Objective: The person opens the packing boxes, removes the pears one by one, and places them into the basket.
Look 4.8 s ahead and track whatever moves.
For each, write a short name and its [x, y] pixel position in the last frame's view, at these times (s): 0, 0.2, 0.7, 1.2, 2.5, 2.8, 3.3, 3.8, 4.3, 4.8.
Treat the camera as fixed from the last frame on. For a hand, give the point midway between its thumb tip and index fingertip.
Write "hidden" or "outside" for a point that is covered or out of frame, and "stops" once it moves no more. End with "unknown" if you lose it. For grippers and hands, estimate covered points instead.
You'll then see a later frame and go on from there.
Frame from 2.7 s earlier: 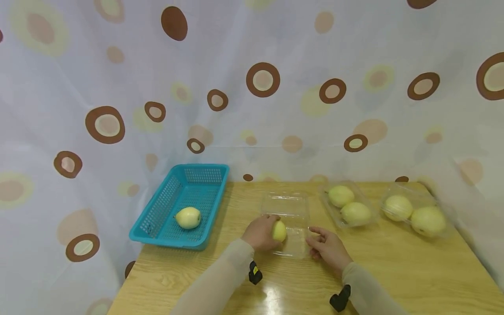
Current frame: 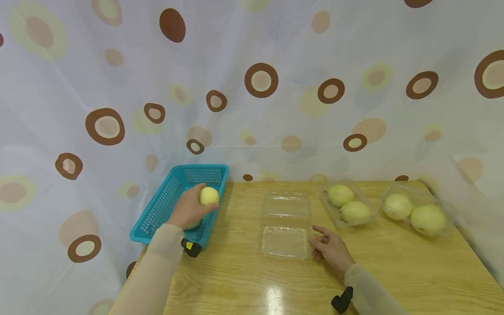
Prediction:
yellow pear: [209, 198] [204, 199] [200, 203] [203, 206] [205, 211] [202, 217] stops
left hand: [219, 193] [214, 194] [211, 198] [215, 203] [216, 207] [217, 201] [236, 193] [265, 218] [272, 235] [272, 239]

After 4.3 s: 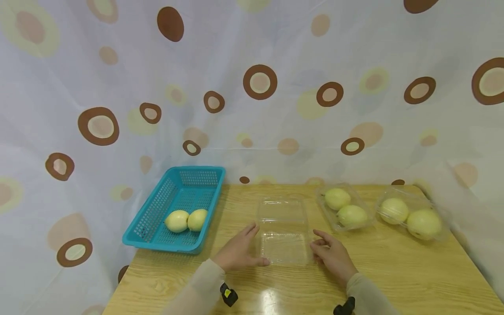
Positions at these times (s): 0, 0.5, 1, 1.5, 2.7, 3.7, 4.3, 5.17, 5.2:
clear plastic clamshell box: [283, 230] [283, 230] [279, 230] [265, 221] [252, 213] stops
left hand: [269, 238] [268, 243] [264, 239] [251, 229] [238, 217] [236, 217] [245, 214] [275, 216] [277, 216]
right hand: [315, 233] [311, 240] [306, 242] [290, 230] [275, 221] [273, 221] [275, 220] [316, 219] [319, 218]

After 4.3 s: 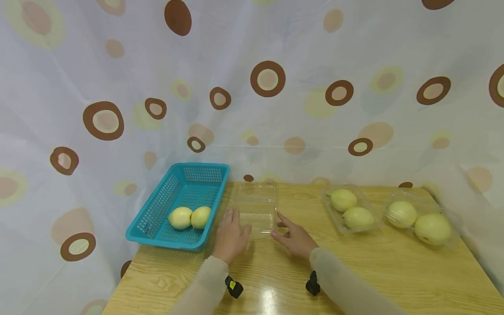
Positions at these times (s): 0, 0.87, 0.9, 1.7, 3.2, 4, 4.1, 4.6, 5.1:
clear plastic clamshell box with two pears: [351, 209] [351, 209] [351, 209] [350, 210] [345, 211] [329, 219] [327, 219] [323, 222] [322, 224]
left hand: [249, 213] [280, 216] [282, 216] [335, 231] [343, 233] [329, 243] [328, 243] [327, 247] [329, 250]
right hand: [279, 220] [322, 221] [325, 219] [360, 199] [353, 207] [338, 216] [337, 216] [333, 219] unknown

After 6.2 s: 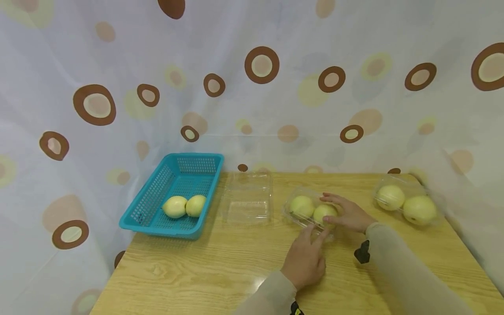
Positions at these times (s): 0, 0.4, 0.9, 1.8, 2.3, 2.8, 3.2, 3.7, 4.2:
left hand: [326, 239] [303, 230] [319, 232] [328, 235] [331, 235] [323, 231] stops
right hand: [324, 206] [330, 206] [333, 234] [333, 237] [333, 235] [334, 235] [334, 234] [338, 235] [340, 234]

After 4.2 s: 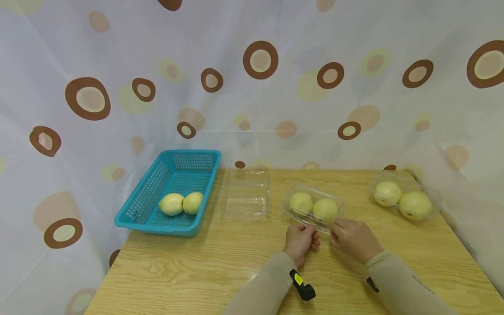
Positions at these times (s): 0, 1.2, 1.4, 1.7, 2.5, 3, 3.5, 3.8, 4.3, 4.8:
right hand: [338, 230] [341, 230] [341, 229] [341, 228] [340, 225] [340, 213] [336, 224] [337, 222] [337, 217] [337, 215]

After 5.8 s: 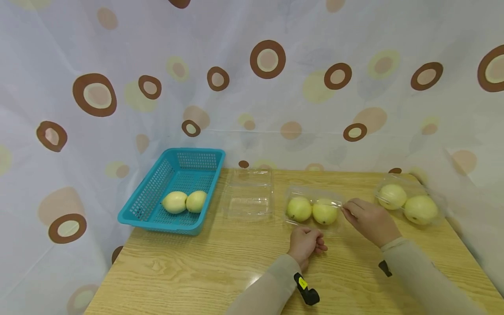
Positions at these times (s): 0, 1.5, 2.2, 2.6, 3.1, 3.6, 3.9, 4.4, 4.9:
clear plastic clamshell box with two pears: [313, 207] [314, 201] [313, 202] [313, 203] [307, 202] [302, 199] stops
left hand: [325, 231] [318, 227] [292, 220] [292, 221] [291, 223] [287, 220] [287, 219] [288, 217] [293, 218]
right hand: [345, 208] [347, 184] [348, 203] [343, 214] [338, 211] [332, 208] stops

